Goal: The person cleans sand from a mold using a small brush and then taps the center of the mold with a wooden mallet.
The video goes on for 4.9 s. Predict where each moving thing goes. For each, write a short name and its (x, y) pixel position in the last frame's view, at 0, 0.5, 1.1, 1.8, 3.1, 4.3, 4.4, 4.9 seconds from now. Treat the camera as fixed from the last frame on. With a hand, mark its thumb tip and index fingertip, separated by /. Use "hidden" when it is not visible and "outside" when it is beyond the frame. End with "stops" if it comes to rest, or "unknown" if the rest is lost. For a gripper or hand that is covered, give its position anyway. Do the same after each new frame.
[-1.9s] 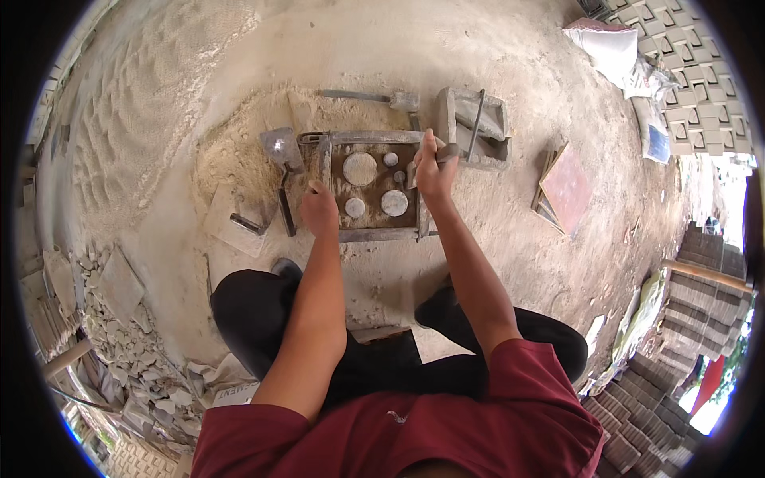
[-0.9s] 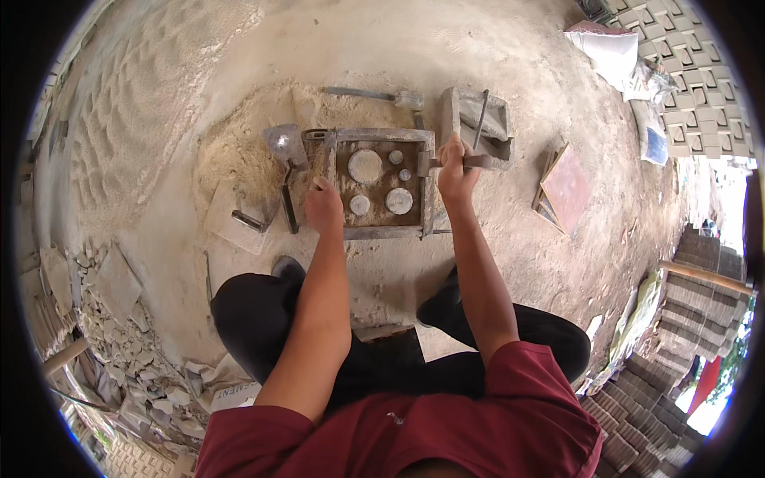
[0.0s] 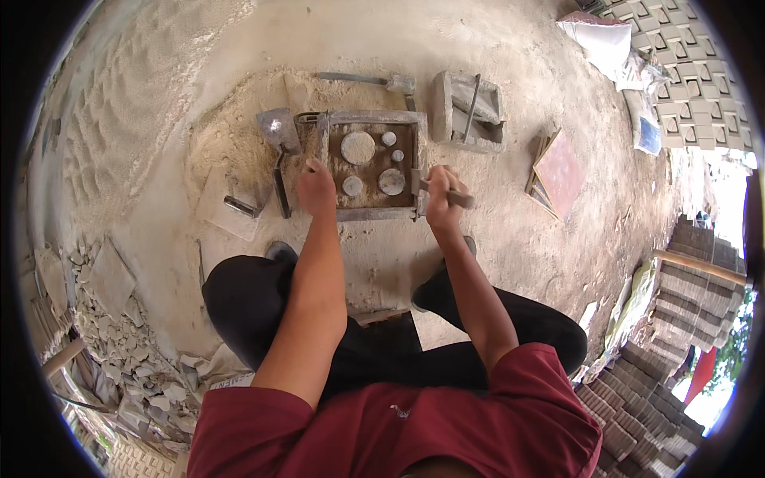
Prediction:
flat-headed tamping mallet: (441, 191) (439, 200) (441, 192) (430, 121) (402, 136) (422, 165) (414, 170) (430, 166)
right hand: (436, 168)/(433, 184) (438, 178)/(430, 197) (442, 165)/(431, 183) (434, 96)/(427, 120) (385, 111)/(389, 144) (443, 134)/(426, 165) (450, 140)/(431, 170) (443, 134)/(429, 166)

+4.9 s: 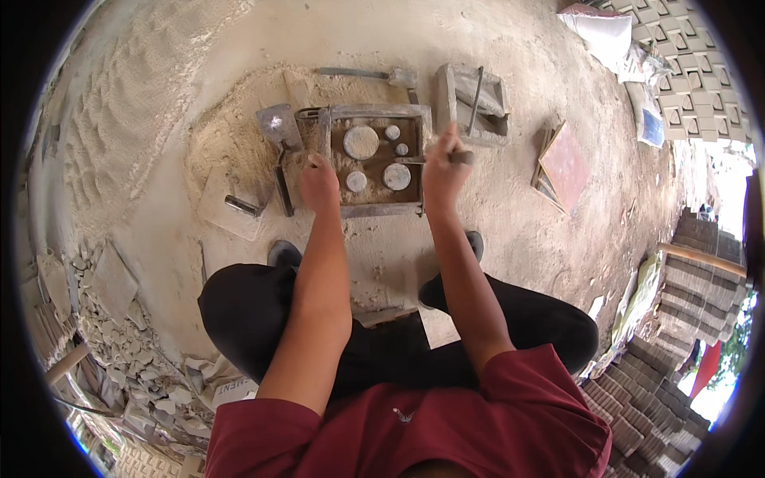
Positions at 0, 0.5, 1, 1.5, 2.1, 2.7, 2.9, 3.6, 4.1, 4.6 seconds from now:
flat-headed tamping mallet: (435, 159) (442, 165) (444, 168) (458, 118) (442, 152) (445, 186) (446, 196) (446, 197) (448, 202) (443, 197)
right hand: (448, 126)/(435, 159) (459, 141)/(442, 169) (457, 140)/(445, 165) (467, 82)/(455, 110) (447, 119)/(444, 148) (455, 159)/(443, 183) (456, 166)/(442, 188) (452, 167)/(438, 192) (459, 173)/(446, 194) (448, 169)/(436, 190)

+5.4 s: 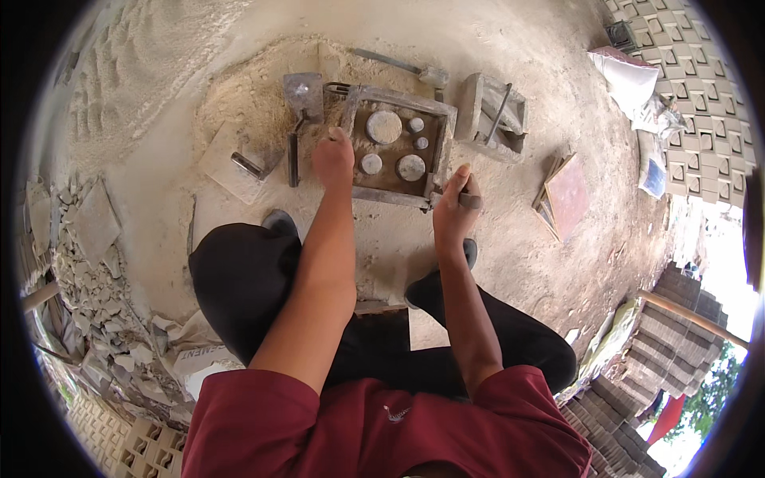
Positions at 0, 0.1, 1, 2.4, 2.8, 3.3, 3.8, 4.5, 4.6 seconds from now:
right hand: (470, 175)/(451, 195) (475, 174)/(456, 193) (487, 166)/(463, 190) (489, 167)/(465, 191) (498, 163)/(471, 187) (497, 166)/(473, 194) (499, 163)/(475, 191) (476, 166)/(453, 192) (491, 157)/(465, 182)

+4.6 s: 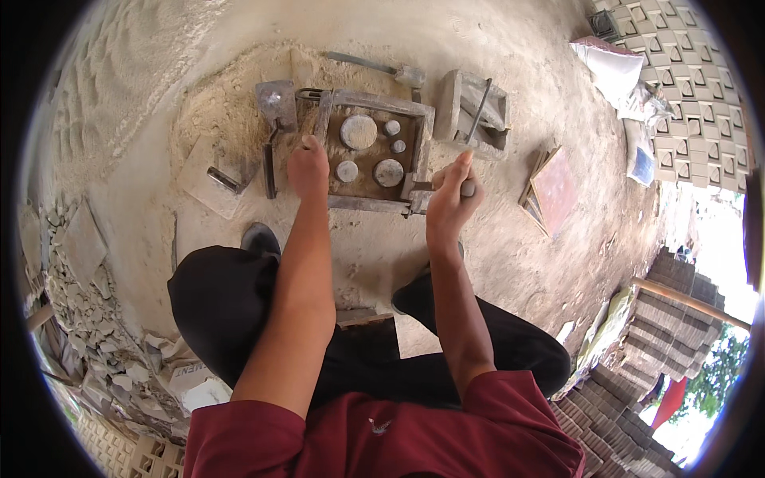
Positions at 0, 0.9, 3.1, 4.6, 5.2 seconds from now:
flat-headed tamping mallet: (439, 186) (441, 163) (451, 152) (452, 161) (465, 147)
right hand: (470, 155)/(445, 183) (471, 129)/(453, 157) (492, 118)/(476, 147) (483, 129)/(459, 153) (509, 113)/(482, 141)

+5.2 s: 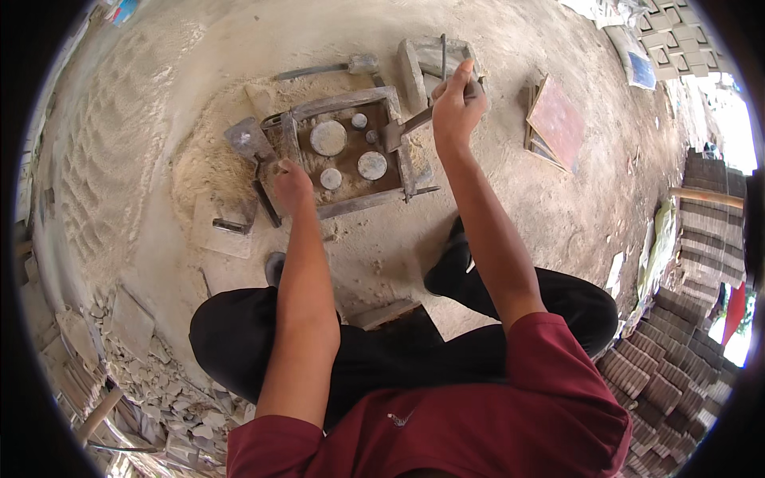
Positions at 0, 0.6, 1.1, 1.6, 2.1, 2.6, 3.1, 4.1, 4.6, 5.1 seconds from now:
flat-headed tamping mallet: (427, 115) (412, 92) (409, 86) (413, 86) (405, 87) (401, 94) (380, 86) (407, 91) (415, 88) (408, 91)
right hand: (457, 62)/(442, 102) (437, 43)/(429, 75) (435, 41)/(427, 74) (448, 41)/(436, 74) (435, 37)/(434, 73) (434, 42)/(423, 78) (382, 24)/(392, 65) (451, 38)/(444, 72) (449, 37)/(438, 67) (411, 46)/(407, 80)

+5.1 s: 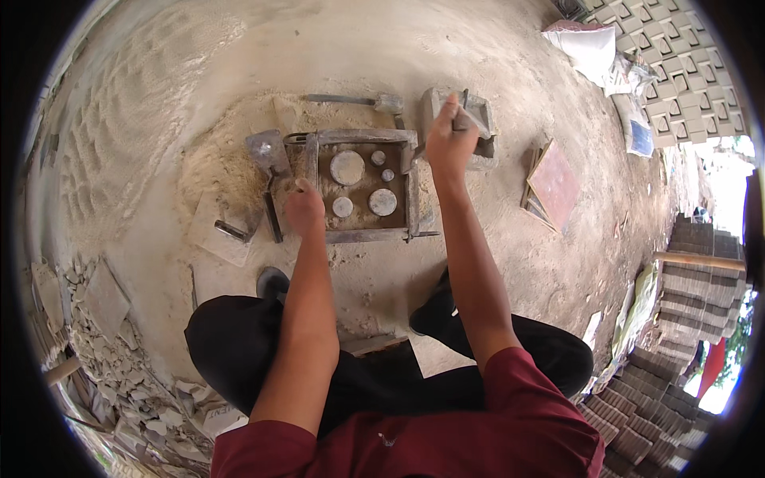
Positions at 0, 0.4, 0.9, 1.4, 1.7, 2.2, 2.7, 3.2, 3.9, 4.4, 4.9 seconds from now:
flat-headed tamping mallet: (434, 139) (429, 156) (441, 150) (448, 162) (446, 176) (445, 180) (442, 197) (431, 219) (437, 190) (437, 216) (419, 207)
left hand: (302, 177)/(310, 196) (304, 178)/(308, 192) (304, 176)/(309, 191) (301, 176)/(306, 194) (300, 175)/(307, 193) (301, 175)/(310, 194) (302, 175)/(306, 192) (301, 179)/(307, 194) (305, 174)/(312, 191) (293, 188)/(303, 199) (295, 191)/(304, 205)
right hand: (446, 99)/(435, 128) (452, 115)/(442, 146) (479, 111)/(463, 137) (486, 126)/(475, 148) (486, 135)/(478, 162) (488, 143)/(481, 165) (481, 160)/(474, 187) (465, 189)/(448, 218) (481, 152)/(464, 184) (507, 182)/(488, 216) (435, 171)/(433, 205)

